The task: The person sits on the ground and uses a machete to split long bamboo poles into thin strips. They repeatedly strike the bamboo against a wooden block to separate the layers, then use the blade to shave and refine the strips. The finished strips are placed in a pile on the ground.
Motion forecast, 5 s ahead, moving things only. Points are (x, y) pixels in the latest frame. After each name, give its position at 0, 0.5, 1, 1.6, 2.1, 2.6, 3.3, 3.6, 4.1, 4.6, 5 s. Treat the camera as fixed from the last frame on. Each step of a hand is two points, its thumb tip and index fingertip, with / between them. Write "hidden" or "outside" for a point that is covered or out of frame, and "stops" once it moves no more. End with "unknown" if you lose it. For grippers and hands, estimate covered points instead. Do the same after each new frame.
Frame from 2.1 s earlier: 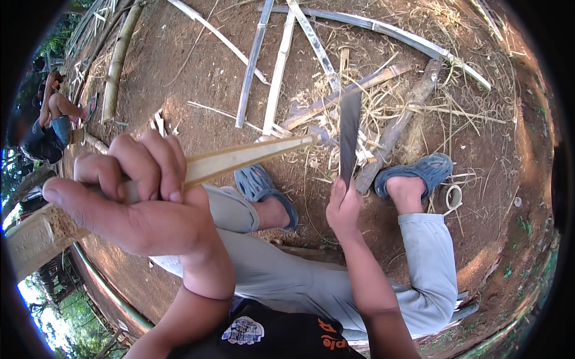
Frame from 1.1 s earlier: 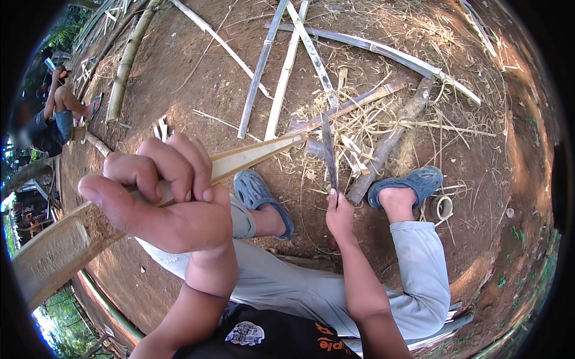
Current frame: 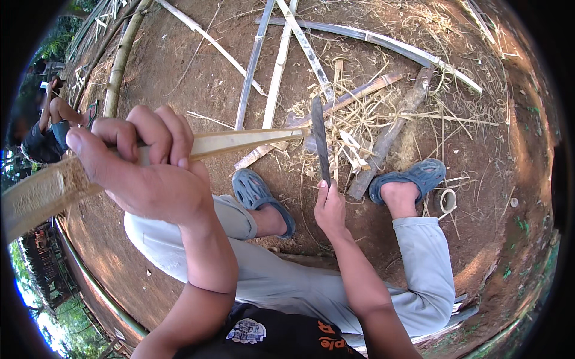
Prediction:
machete: (322, 148) (331, 151) (322, 160) (324, 148) (326, 150) (324, 147) (323, 148) (323, 152) (329, 142) (325, 152) (324, 154)
pale split bamboo strip: (199, 146) (188, 161) (210, 187) (212, 210) (241, 209) (227, 205) (232, 194) (228, 193) (231, 193) (242, 185) (243, 186)
left hand: (73, 139)/(129, 154) (70, 165)/(122, 177) (78, 210)/(145, 217) (69, 264)/(142, 268) (107, 279)/(181, 272) (100, 238)/(163, 254) (97, 207)/(156, 239) (98, 194)/(154, 223) (108, 180)/(165, 220) (111, 163)/(169, 205) (121, 151)/(171, 195)

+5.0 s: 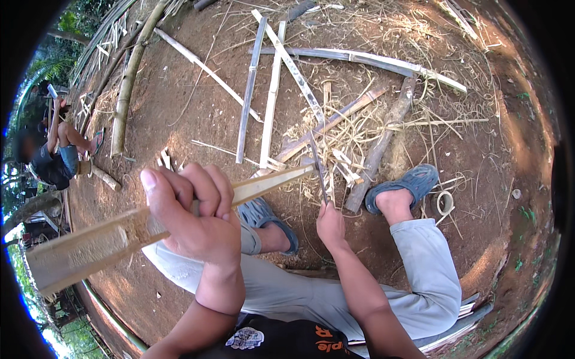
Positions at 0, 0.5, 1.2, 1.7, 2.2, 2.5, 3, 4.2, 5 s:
machete: (319, 172) (317, 175) (314, 175) (318, 174) (308, 180) (313, 180) (319, 177) (327, 172) (327, 181)
pale split bamboo strip: (235, 193) (231, 192) (216, 187) (209, 198) (203, 200) (200, 197) (207, 189) (204, 180) (197, 197)
left hand: (148, 168)/(184, 201) (142, 157)/(180, 190) (129, 162)/(160, 194) (122, 189)/(156, 215) (100, 238)/(143, 210) (98, 241)/(139, 200) (102, 231)/(150, 198) (103, 214)/(151, 185) (103, 239)/(142, 211)

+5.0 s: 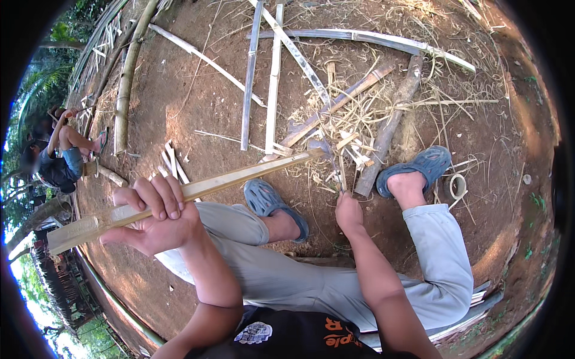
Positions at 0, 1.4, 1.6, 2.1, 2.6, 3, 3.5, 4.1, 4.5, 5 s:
machete: (335, 165) (343, 157) (344, 155) hidden hidden hidden hidden hidden hidden (332, 136)
pale split bamboo strip: (198, 189) (138, 217) (134, 220) (194, 203) (211, 205) (205, 220) (197, 220) stops
left hand: (102, 242)/(138, 209) (70, 291)/(78, 269) (92, 290)/(96, 271) (202, 266)/(197, 258) (228, 262)/(227, 255) (220, 251)/(220, 241) (284, 199)/(286, 195) (287, 196)/(289, 199) (280, 190)/(288, 191) (267, 193)/(282, 195)
right hand: (339, 194)/(342, 201) (343, 188)/(347, 191) (345, 187)/(350, 192) (333, 184)/(341, 185) (318, 187)/(326, 186) (310, 180)/(318, 178) (298, 163)/(305, 158) (295, 159)/(301, 152) (300, 155)/(306, 147) (326, 160)/(335, 153)

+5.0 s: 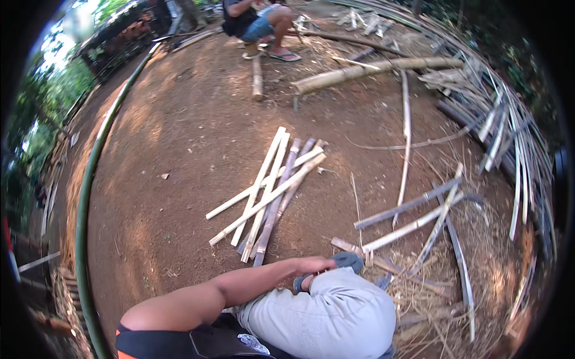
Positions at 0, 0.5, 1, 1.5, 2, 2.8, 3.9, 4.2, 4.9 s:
machete: (385, 282) hidden hidden hidden hidden (371, 308) stops
grey-skinned bamboo strip with pale inner face: (415, 224) (415, 224) (415, 224) (414, 223) (425, 215) (464, 190) (441, 229) (437, 233) (424, 229)
left hand: (336, 266)/(335, 275) (330, 264)/(330, 272) (339, 262)/(338, 274) (336, 276)/(329, 280) (351, 269)/(340, 274) (342, 265)/(339, 270) (489, 108)/(467, 116) (491, 162)/(476, 172) (502, 134)/(473, 146)
right hand: (369, 289)/(377, 292) (383, 279)/(388, 279) (383, 220)/(392, 221) (396, 232)/(408, 236) (413, 220)/(413, 223) (417, 246)/(424, 239) (406, 263)/(396, 249) (395, 282)/(391, 279) (364, 277)/(366, 284)

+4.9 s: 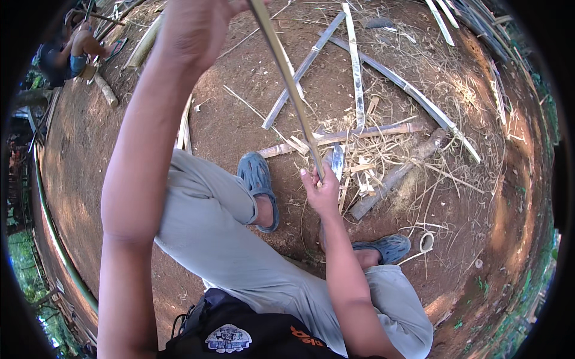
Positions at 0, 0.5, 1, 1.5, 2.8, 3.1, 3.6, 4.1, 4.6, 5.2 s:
machete: (336, 171) (333, 185) (343, 186) (357, 182) (352, 155) (369, 129) (365, 129) (345, 152) (328, 147) (337, 188)
grey-skinned bamboo strip with pale inner face: (289, 81) (284, 73) (336, 81) (379, 112) (440, 163) (434, 149) (450, 159) (430, 146) (405, 115) (398, 99)
right hand: (304, 172)/(314, 177) (319, 210)/(340, 194) (334, 213)/(333, 213) (342, 213)/(336, 216) (332, 208)/(333, 212) (342, 213)/(343, 212) (340, 214)/(341, 216) (327, 211)/(327, 215) (322, 200)/(321, 205) (326, 211)/(324, 218)

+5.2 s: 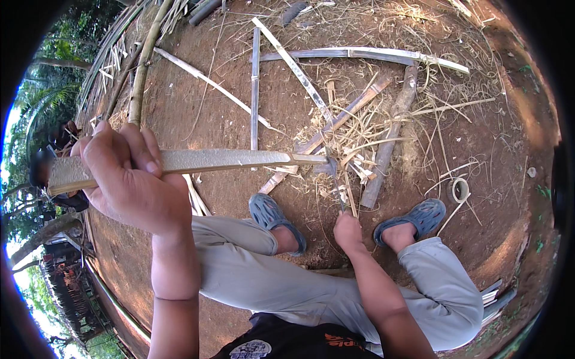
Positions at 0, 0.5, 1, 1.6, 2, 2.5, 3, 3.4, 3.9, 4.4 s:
machete: (337, 187) (317, 170) (311, 167) (325, 179) (338, 183) (330, 169) (317, 171) (335, 182) (348, 159) (400, 142)
grey-skinned bamboo strip with pale inner face: (193, 161) (203, 168) (203, 165) (210, 175) (216, 181) (193, 168) (199, 149) (334, 120) (363, 166) (326, 138)
left hand: (101, 117)/(116, 158) (99, 138)/(105, 178) (112, 133)/(115, 176) (99, 150)/(111, 164) (102, 158)/(119, 175) (101, 123)/(107, 163) (80, 83)/(102, 84) (282, 141)/(279, 153) (334, 219)/(324, 224) (320, 197)/(309, 210)
right hand: (340, 212)/(343, 218) (322, 208)/(328, 215) (322, 207)/(329, 213) (331, 217)/(335, 224) (338, 210)/(343, 216) (336, 206)/(339, 212) (309, 211)/(318, 208) (317, 194)/(322, 203) (340, 188)/(335, 189) (379, 182)/(375, 179)

